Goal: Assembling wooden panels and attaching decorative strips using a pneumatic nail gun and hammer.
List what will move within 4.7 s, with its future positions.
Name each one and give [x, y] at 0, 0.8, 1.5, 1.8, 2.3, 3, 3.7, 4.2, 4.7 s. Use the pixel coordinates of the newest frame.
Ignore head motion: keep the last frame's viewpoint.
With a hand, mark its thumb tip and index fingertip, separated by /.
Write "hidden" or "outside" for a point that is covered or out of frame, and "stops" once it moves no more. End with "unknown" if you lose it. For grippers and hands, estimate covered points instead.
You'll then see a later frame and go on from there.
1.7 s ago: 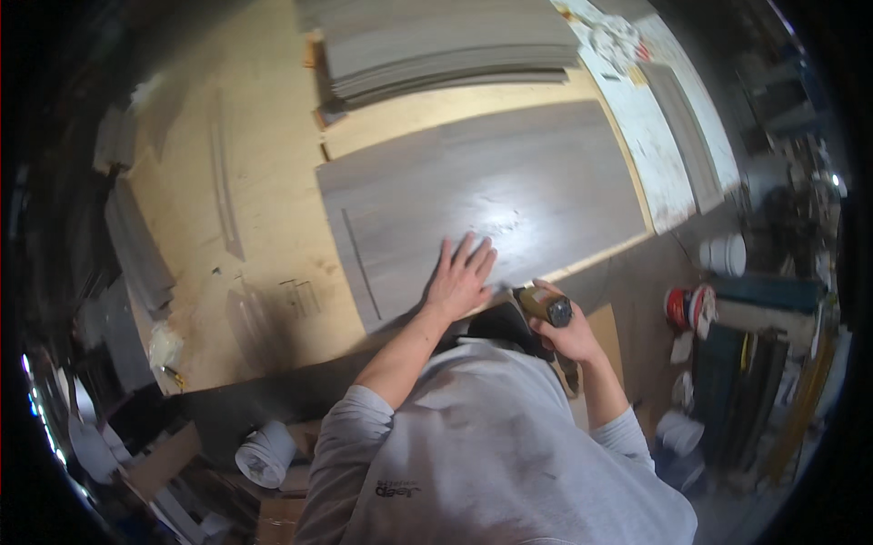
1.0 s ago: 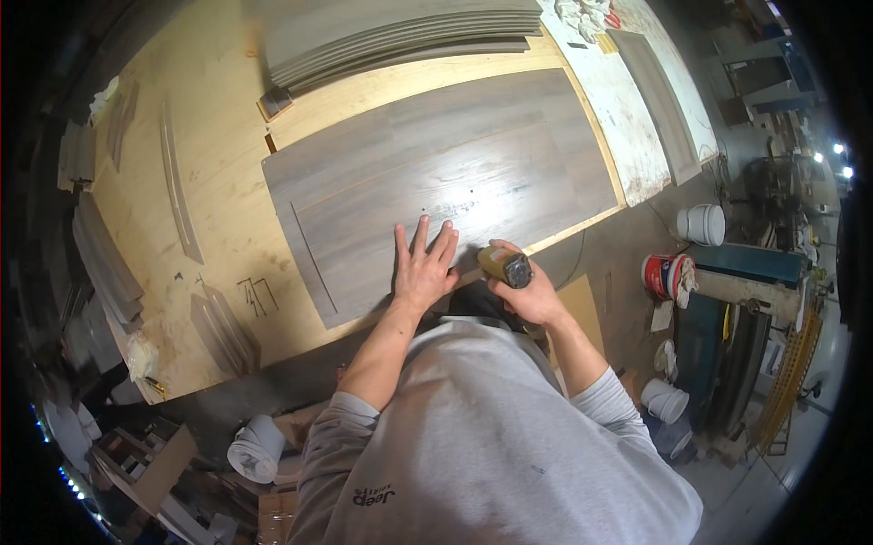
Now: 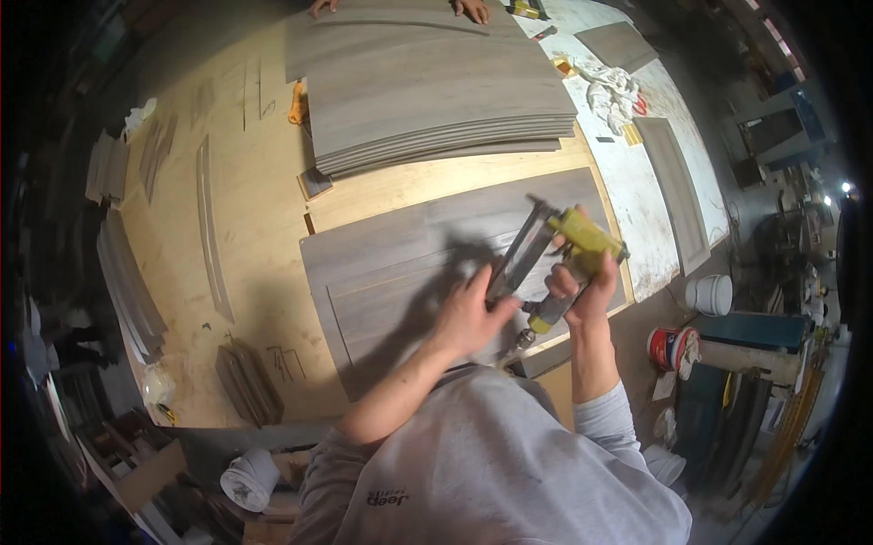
yellow pneumatic nail gun: [562, 259] [546, 283] [536, 279] [525, 280] [573, 304] [572, 305] [536, 377] [517, 366] [518, 366]
copper-coloured strip of nails: [308, 223] [310, 223] [298, 211] [420, 238] [553, 294] hidden hidden hidden hidden
left hand: [508, 290]/[486, 253] [325, 237]/[319, 232] [304, 221]/[300, 217] [413, 242]/[413, 229] [535, 295]/[546, 275] [474, 308]/[480, 246] [450, 277]/[434, 245] stops
right hand: [605, 251]/[573, 214] [601, 264]/[572, 238] [582, 271]/[563, 240] [583, 284]/[549, 233] [621, 318]/[590, 255] [616, 304]/[595, 280] [528, 397]/[530, 356] [507, 382]/[510, 342] [506, 383]/[511, 341]

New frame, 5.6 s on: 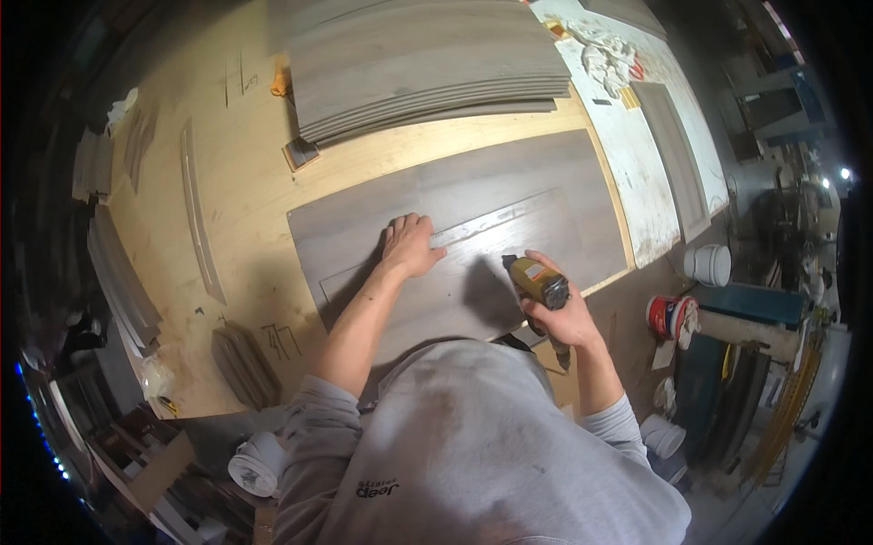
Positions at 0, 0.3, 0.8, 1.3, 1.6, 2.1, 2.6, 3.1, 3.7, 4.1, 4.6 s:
yellow pneumatic nail gun: [537, 285] [496, 266] [485, 276] [483, 282] [484, 284] [489, 280] [487, 296] [479, 311] [508, 318] [607, 219] [636, 189]
grey framed wooden door panel: [457, 279] [464, 278] [461, 286] [458, 287] [458, 285] [459, 283] [457, 278] [449, 279] [454, 271] [452, 268] [456, 261]
left hand: [442, 250]/[426, 229] [445, 230]/[434, 244] [444, 238]/[433, 256] [440, 239]/[429, 257] [442, 238]/[432, 257] [443, 237]/[431, 254] [435, 241]/[422, 248] [335, 294]/[323, 282] [329, 301]/[316, 294] [335, 331]/[320, 325] [328, 324]/[331, 327]
right hand: [526, 306]/[528, 256] [499, 300]/[484, 239] [491, 313]/[471, 250] [486, 321]/[468, 254] [484, 322]/[468, 252] [490, 318]/[473, 250] [495, 335]/[473, 267] [486, 338]/[472, 284] [505, 341]/[499, 284] [601, 233]/[610, 195] [537, 207]/[544, 189]

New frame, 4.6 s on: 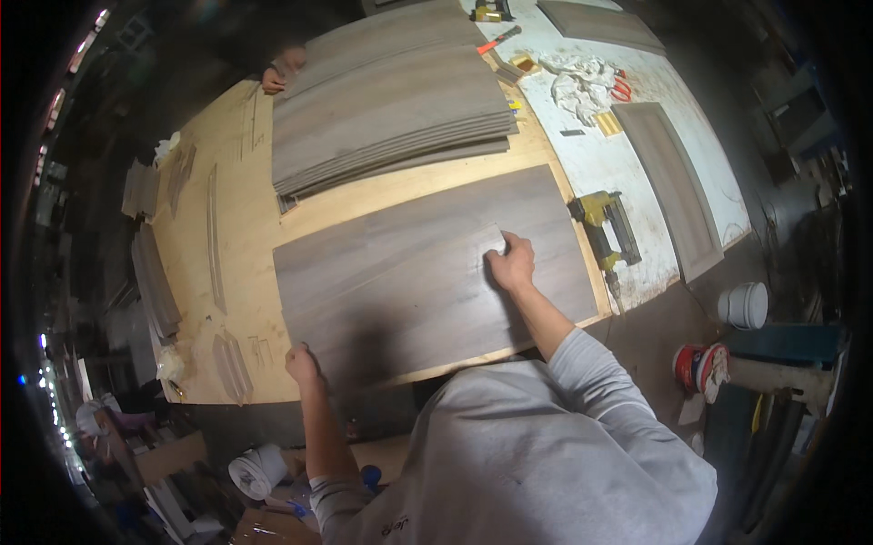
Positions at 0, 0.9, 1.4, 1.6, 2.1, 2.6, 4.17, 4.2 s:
grey framed wooden door panel: [420, 302] [409, 306] [396, 319] [389, 319] [395, 310] [395, 295] [376, 290] [374, 290]
left hand: [303, 344]/[305, 347] [242, 345]/[247, 342] [251, 358]/[252, 345] [253, 359]/[257, 348] [266, 352]/[282, 338] [283, 320]/[278, 299] [258, 315]/[263, 306] [254, 314]/[259, 304]
right hand: [492, 251]/[505, 233] [546, 238]/[532, 231] [570, 248]/[549, 229] [573, 243]/[555, 226] [600, 232]/[578, 216] [560, 255]/[556, 220] [582, 231]/[563, 222] [580, 230]/[561, 223]

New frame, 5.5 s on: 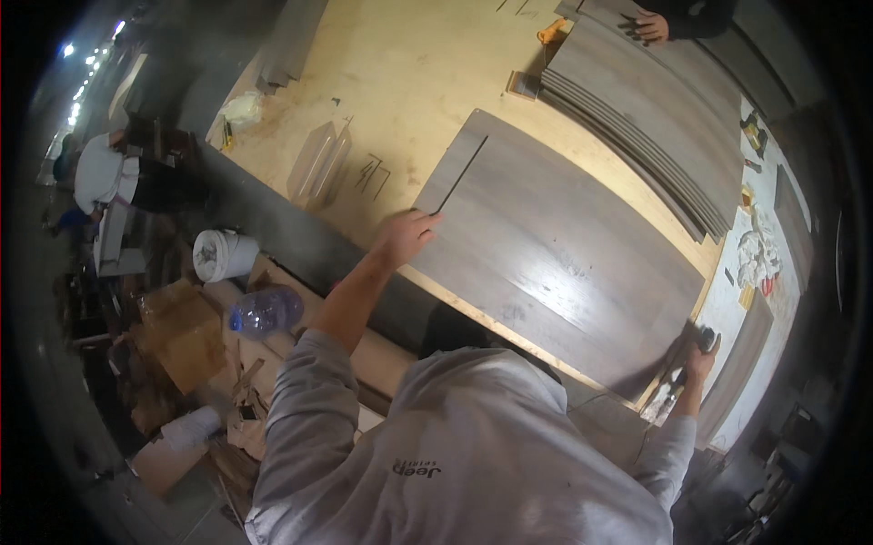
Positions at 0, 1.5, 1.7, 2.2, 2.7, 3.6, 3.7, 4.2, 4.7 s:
yellow pneumatic nail gun: [698, 346] [459, 243] [463, 249] [461, 258] [464, 255] [605, 358] [633, 365] [687, 356] [687, 356]
grey framed wooden door panel: [552, 262] [547, 254] [546, 256] [542, 252] [540, 249] [544, 247] [544, 247] [559, 265] [590, 263]
left hand: [430, 236]/[440, 216] [457, 215]/[445, 213] [454, 216]/[444, 211] [434, 249]/[441, 226] [422, 235]/[433, 215] [421, 223]/[431, 210] [416, 221]/[424, 208] [450, 172]/[444, 178] [414, 159]/[429, 165]
right hand: [696, 346]/[720, 334] [439, 254]/[456, 222] [441, 262]/[461, 228] [443, 272]/[461, 236] [444, 268]/[462, 234] [588, 371]/[620, 333] [617, 374]/[648, 341] [654, 309]/[666, 299] [687, 337]/[686, 327]

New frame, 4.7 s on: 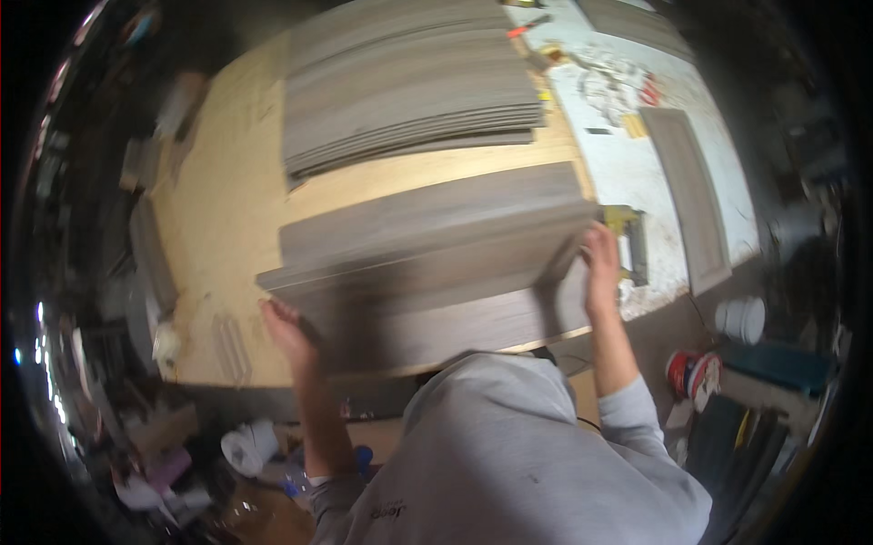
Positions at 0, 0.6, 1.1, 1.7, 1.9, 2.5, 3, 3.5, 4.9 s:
grey framed wooden door panel: [436, 266] [439, 315] [433, 325] [450, 339] [462, 336] [462, 332] [433, 309] [439, 319] [438, 337]
left hand: [266, 302]/[281, 295] [319, 333]/[326, 315] [290, 352]/[295, 324] [298, 368]/[289, 347] [274, 366]/[283, 343] [298, 339]/[318, 330] [259, 335]/[260, 314] [256, 342]/[258, 324] [407, 355]/[397, 351]
right hand: [591, 236]/[590, 224] [601, 274]/[592, 249] [643, 277]/[630, 251] [640, 287]/[623, 270] [643, 295]/[621, 272] [593, 289]/[578, 287] [582, 285]/[585, 259] [603, 285]/[590, 269] [590, 307]/[609, 299]

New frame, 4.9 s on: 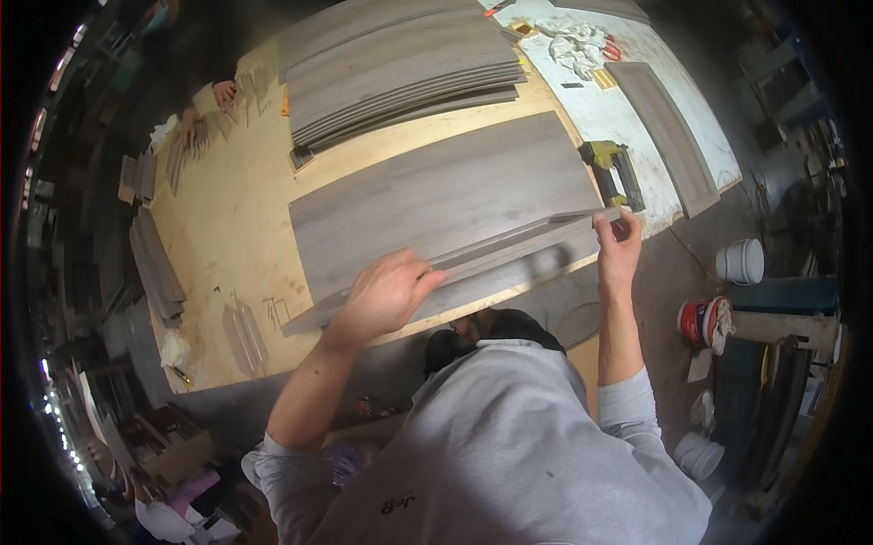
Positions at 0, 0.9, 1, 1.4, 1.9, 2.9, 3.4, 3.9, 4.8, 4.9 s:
grey framed wooden door panel: [464, 260] [460, 278] [487, 260] [630, 175] [678, 148] [665, 144] [665, 141] [655, 141] [667, 130] [666, 129]
left hand: [439, 275]/[425, 282] [294, 351]/[301, 331] [335, 334]/[327, 313] [567, 163]/[563, 170] [655, 151]/[653, 159] [614, 166]/[610, 175] [608, 176]/[605, 183] [598, 173]/[594, 179] [571, 208]/[568, 210] [571, 210]/[568, 212]
right hand: [597, 215]/[611, 210] [567, 215]/[549, 224] [583, 214]/[564, 214] [709, 243]/[697, 232] [721, 221]/[715, 213] [720, 207]/[709, 203] [719, 203]/[707, 198] [701, 206]/[706, 220] [671, 209]/[681, 191] [671, 209]/[681, 191]

